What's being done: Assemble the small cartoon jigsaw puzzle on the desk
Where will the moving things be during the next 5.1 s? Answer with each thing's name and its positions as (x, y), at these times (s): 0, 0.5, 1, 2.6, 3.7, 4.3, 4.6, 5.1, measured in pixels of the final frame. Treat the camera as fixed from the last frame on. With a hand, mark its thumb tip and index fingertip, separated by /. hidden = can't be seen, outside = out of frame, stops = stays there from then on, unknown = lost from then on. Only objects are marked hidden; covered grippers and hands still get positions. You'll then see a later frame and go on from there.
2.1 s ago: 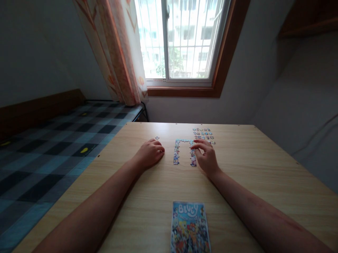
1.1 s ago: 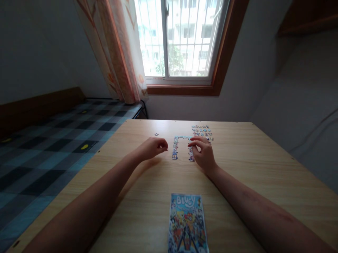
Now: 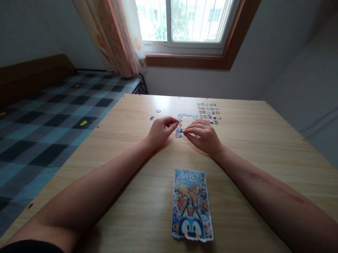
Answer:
small dark blue jigsaw piece: (152, 118) (152, 118) (152, 118) (152, 118) (152, 118) (156, 118) (158, 118) (180, 130)
left hand: (178, 124)/(179, 124) (175, 131)/(171, 132) (175, 133)/(170, 134) (176, 131)/(169, 134) (142, 113)/(143, 113) (149, 119)/(150, 121) (159, 119)/(160, 119) (179, 132)/(180, 128)
right hand: (184, 133)/(182, 136) (185, 136)/(182, 139) (183, 137)/(181, 140) (194, 130)/(186, 131) unknown

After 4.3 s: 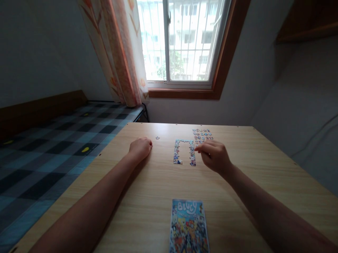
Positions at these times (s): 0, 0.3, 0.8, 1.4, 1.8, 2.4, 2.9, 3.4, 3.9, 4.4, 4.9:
small dark blue jigsaw piece: (157, 145) (159, 145) (179, 157) (181, 158) (182, 156) (183, 155) (182, 162) (182, 162) stops
left hand: (151, 146)/(152, 148) (160, 146)/(160, 146) (178, 158)/(179, 154) (182, 163)/(183, 155) (183, 155)/(180, 154) (182, 154)/(180, 157) (178, 160)/(177, 149) (178, 160)/(177, 150) (176, 156)/(176, 150) (178, 158)/(175, 149) (153, 144)/(150, 139)
right hand: (203, 150)/(195, 155) (194, 158)/(187, 161) (187, 160)/(184, 153) (184, 159)/(184, 161) (185, 160)/(184, 160) (185, 158)/(184, 159) (186, 163)/(184, 166) (186, 163)/(184, 166) (197, 152)/(192, 154) (193, 161)/(186, 163) (198, 153)/(191, 154)

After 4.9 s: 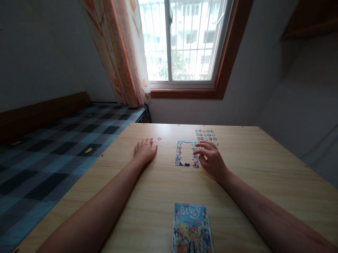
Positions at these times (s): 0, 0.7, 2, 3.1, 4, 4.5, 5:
small pale jigsaw piece: (160, 138) (160, 146) (161, 148) (161, 151) (185, 160) (191, 162) (190, 163)
left hand: (156, 145)/(152, 140) (160, 146)/(158, 147) (161, 148)/(161, 147) (160, 152)/(160, 151) (186, 158)/(186, 155) (182, 160)/(184, 160) (184, 164)/(185, 165)
right hand: (201, 154)/(194, 156) (202, 152)/(195, 156) (201, 153)/(195, 157) (200, 153)/(194, 158) (188, 163)/(185, 165) (194, 163)/(193, 166) (193, 165)/(192, 168)

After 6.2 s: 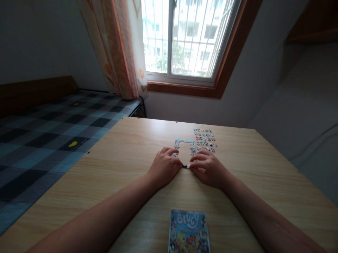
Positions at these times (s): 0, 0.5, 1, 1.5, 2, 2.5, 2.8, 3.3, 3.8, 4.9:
left hand: (181, 165)/(182, 167) (183, 167)/(187, 166) (185, 169)/(189, 169) (185, 170)/(190, 169) (187, 170)/(190, 169) (181, 162)/(186, 155) (176, 158)/(176, 147) (174, 157)/(172, 146) (174, 155)/(171, 145) (170, 151)/(166, 143)
right hand: (192, 168)/(189, 171) (199, 167)/(196, 169) (197, 168)/(194, 171) (197, 168)/(194, 170) (198, 168)/(194, 172) (197, 160)/(196, 163) (197, 155)/(195, 146) (194, 155)/(193, 145) (193, 157)/(193, 145) (198, 152)/(198, 138)

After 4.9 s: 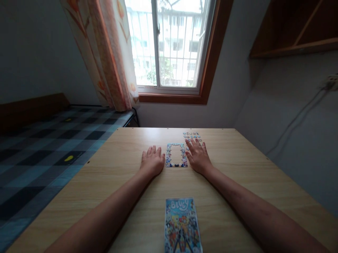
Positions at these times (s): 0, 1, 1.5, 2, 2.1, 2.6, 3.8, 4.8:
left hand: (163, 154)/(160, 148) (159, 153)/(159, 148) (161, 154)/(161, 149) (162, 155)/(162, 149) (162, 155)/(162, 149) (160, 154)/(162, 149) (153, 154)/(154, 154) (168, 162)/(169, 153)

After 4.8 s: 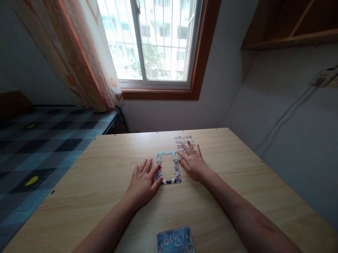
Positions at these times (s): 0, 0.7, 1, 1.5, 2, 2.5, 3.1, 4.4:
left hand: (159, 177)/(160, 165) (157, 175)/(158, 166) (157, 175)/(158, 168) (149, 170)/(150, 163) (154, 172)/(151, 164) (152, 171)/(151, 164) stops
right hand: (179, 160)/(176, 152) (181, 156)/(178, 148) (200, 145)/(197, 141) (204, 146)/(199, 141) (196, 150)/(194, 147) (191, 151)/(191, 149) (192, 151)/(192, 150) (192, 152)/(192, 151)

